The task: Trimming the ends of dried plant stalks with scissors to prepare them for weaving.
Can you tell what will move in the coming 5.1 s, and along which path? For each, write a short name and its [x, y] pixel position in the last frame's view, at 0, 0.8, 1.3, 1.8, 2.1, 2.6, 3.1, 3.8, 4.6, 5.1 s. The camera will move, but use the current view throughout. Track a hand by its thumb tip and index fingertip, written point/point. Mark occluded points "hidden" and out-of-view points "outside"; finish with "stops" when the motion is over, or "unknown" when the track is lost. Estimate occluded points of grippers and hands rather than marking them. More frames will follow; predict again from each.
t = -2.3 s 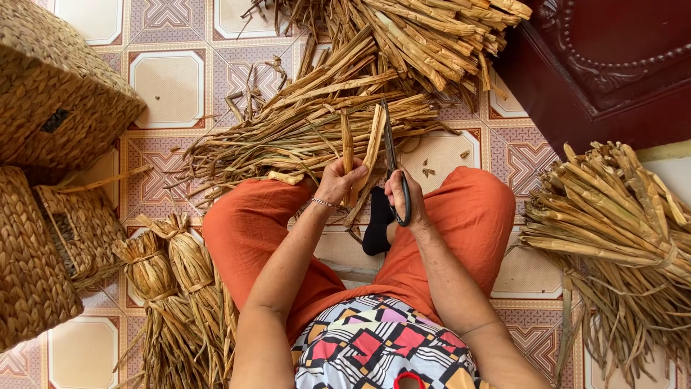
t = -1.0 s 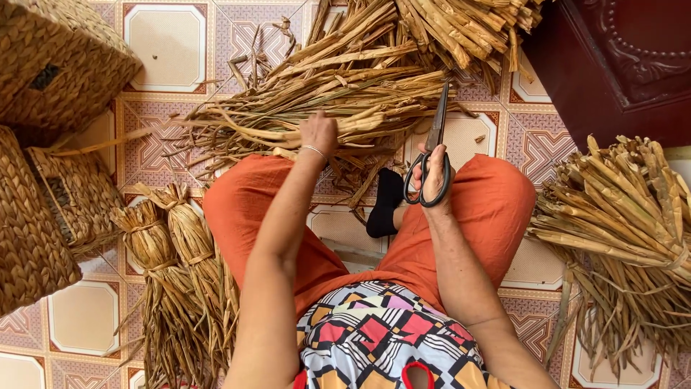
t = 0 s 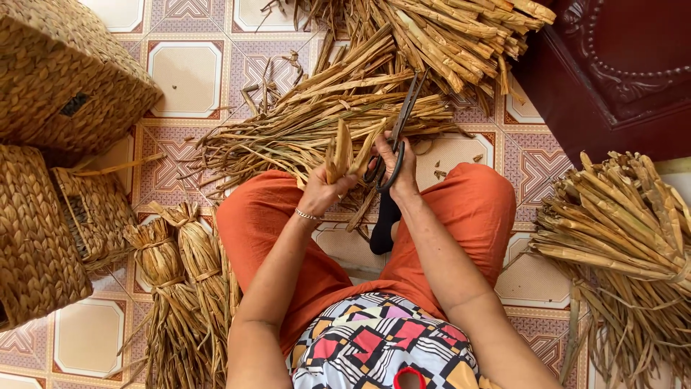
large black-handled scissors: [395, 138] [398, 172] [363, 201] [383, 182] [385, 179] [387, 175] [396, 174] [389, 177] [448, 163] [447, 159]
handful of dried stalks: [343, 160] [332, 143] [313, 146] [321, 146] [327, 145] [349, 156] [345, 159] [346, 158] [317, 147] [325, 169]
left hand: [353, 172]/[354, 172] [335, 131]/[350, 130] [308, 131]/[326, 133] [331, 136]/[330, 135] [345, 144]/[338, 141] [365, 161]/[366, 156] [356, 158]/[362, 162] [355, 150]/[359, 155] [343, 148]/[340, 147] [350, 176]/[351, 164]
right hand: [383, 139]/[385, 135] [383, 196]/[383, 171] [363, 210]/[363, 185] [376, 196]/[376, 170] [382, 194]/[385, 167] [386, 191]/[388, 165] [398, 183]/[387, 168] [391, 181]/[382, 174] [463, 163]/[433, 157] [460, 161]/[432, 155]

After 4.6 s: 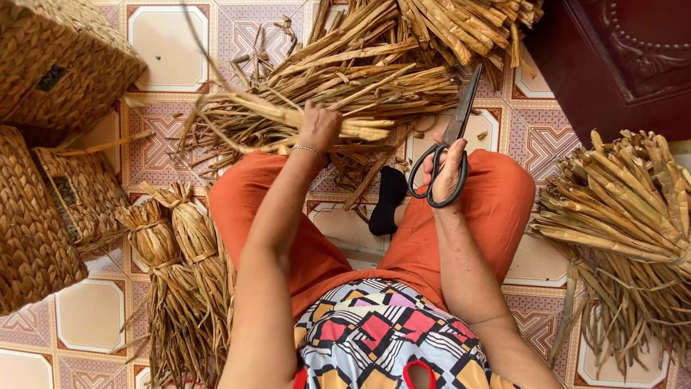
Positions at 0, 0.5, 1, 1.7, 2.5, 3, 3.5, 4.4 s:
large black-handled scissors: [449, 140] [448, 137] [419, 130] [403, 142] [435, 134] [428, 131] [428, 128] [427, 120]
handful of dried stalks: [308, 121] [317, 144] [341, 111] [358, 117] [306, 98] [321, 115] [347, 81] [362, 117]
left hand: [336, 121]/[333, 121] [343, 151]/[345, 138] [358, 125]/[359, 127] [379, 126]/[381, 124] [334, 89]/[325, 92] [344, 109]/[348, 87] [346, 99]/[346, 89] [375, 131]/[376, 133]
right hand: [465, 142]/[433, 134] [463, 139]/[432, 132] [431, 139]/[416, 128] [398, 149]/[407, 125] [443, 134]/[418, 135] [437, 132]/[413, 132] [435, 131]/[415, 127] [425, 126]/[418, 115]

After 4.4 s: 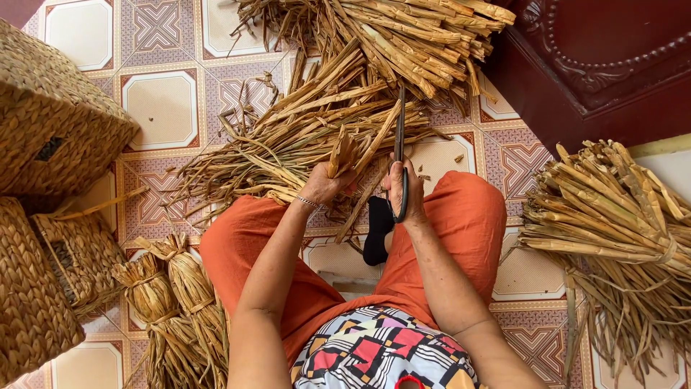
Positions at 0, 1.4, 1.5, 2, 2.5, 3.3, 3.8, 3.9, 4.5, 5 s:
large black-handled scissors: [398, 157] [402, 159] [395, 160] [395, 158] [408, 155] [420, 154] [407, 146] [401, 138] [395, 127] [369, 155]
handful of dried stalks: [341, 160] [328, 131] [327, 131] [336, 147] [313, 122] [298, 180] [329, 127] [331, 133] [319, 139] [304, 136]
left hand: [354, 172]/[356, 173] [336, 147]/[334, 147] [343, 146]/[342, 147] [357, 162]/[356, 156] [329, 119]/[330, 117] [327, 179]/[326, 175] [341, 143]/[338, 137] [348, 151]/[344, 146] [335, 153]/[331, 140] [322, 140]/[329, 136]
right hand: [396, 163]/[391, 153] [407, 158]/[392, 157] [401, 159]/[389, 157] [393, 163]/[388, 152] [408, 157]/[392, 156] [427, 154]/[406, 153] [411, 147]/[394, 142] [394, 145]/[386, 134] [367, 149]/[381, 131] [354, 186]/[357, 160]

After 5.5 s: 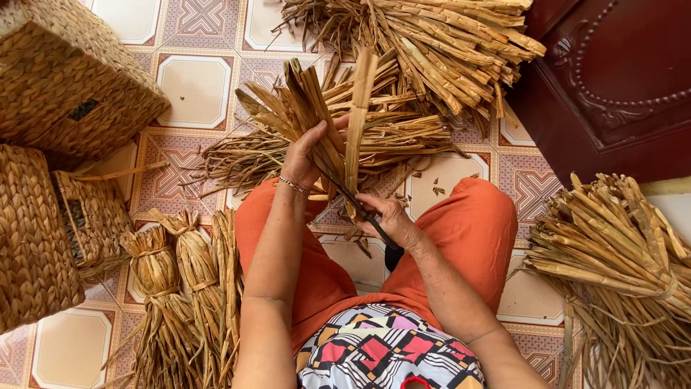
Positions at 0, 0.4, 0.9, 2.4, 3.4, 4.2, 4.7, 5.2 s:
large black-handled scissors: [358, 207] [368, 207] [437, 126] [388, 168] [386, 172] [442, 158] [441, 152] [442, 151]
handful of dried stalks: [318, 130] [306, 121] [361, 149] [343, 137] [351, 138] [248, 102] [307, 153] [332, 130]
left hand: [323, 123]/[343, 118] [317, 120]/[324, 115] [375, 164]/[376, 161] [364, 145]/[360, 138] [367, 145]/[369, 142] [266, 71]/[259, 73] [323, 149]/[322, 152] [330, 146]/[325, 144]
right hand: [358, 225]/[357, 194] [364, 222]/[361, 194] [409, 149]/[421, 123] [385, 178]/[386, 162] [384, 183]/[383, 165] [456, 162]/[426, 156] [454, 154]/[426, 149] [443, 152]/[425, 149]

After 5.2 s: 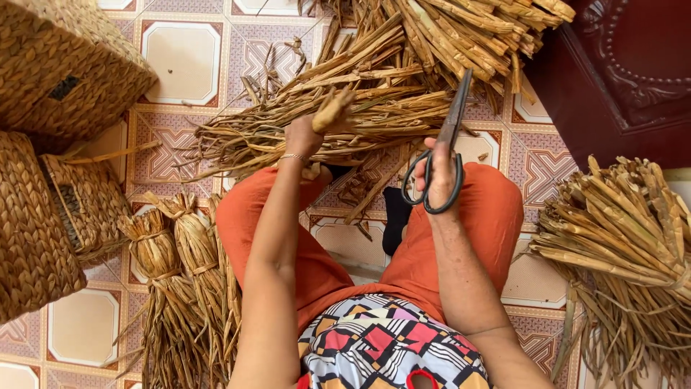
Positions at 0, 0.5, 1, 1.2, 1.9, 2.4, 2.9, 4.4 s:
large black-handled scissors: [444, 146] [421, 129] [392, 141] [391, 149] [382, 159] [443, 148] [462, 138] [399, 142]
handful of dried stalks: [326, 117] [328, 186] [343, 138] [322, 128] [326, 135] [189, 85] [325, 119] [341, 138]
left hand: [324, 135]/[318, 132] [360, 180]/[356, 173] [363, 147]/[361, 137] [348, 140]/[342, 128] [353, 148]/[348, 135] [231, 70]/[212, 57] [340, 113]/[341, 114] [365, 146]/[363, 132]
right hand: [445, 148]/[426, 142] [395, 139]/[406, 122] [367, 165]/[374, 145] [383, 163]/[378, 143] [379, 174]/[375, 153] [453, 152]/[422, 145] [473, 144]/[441, 132] [377, 161]/[387, 141]

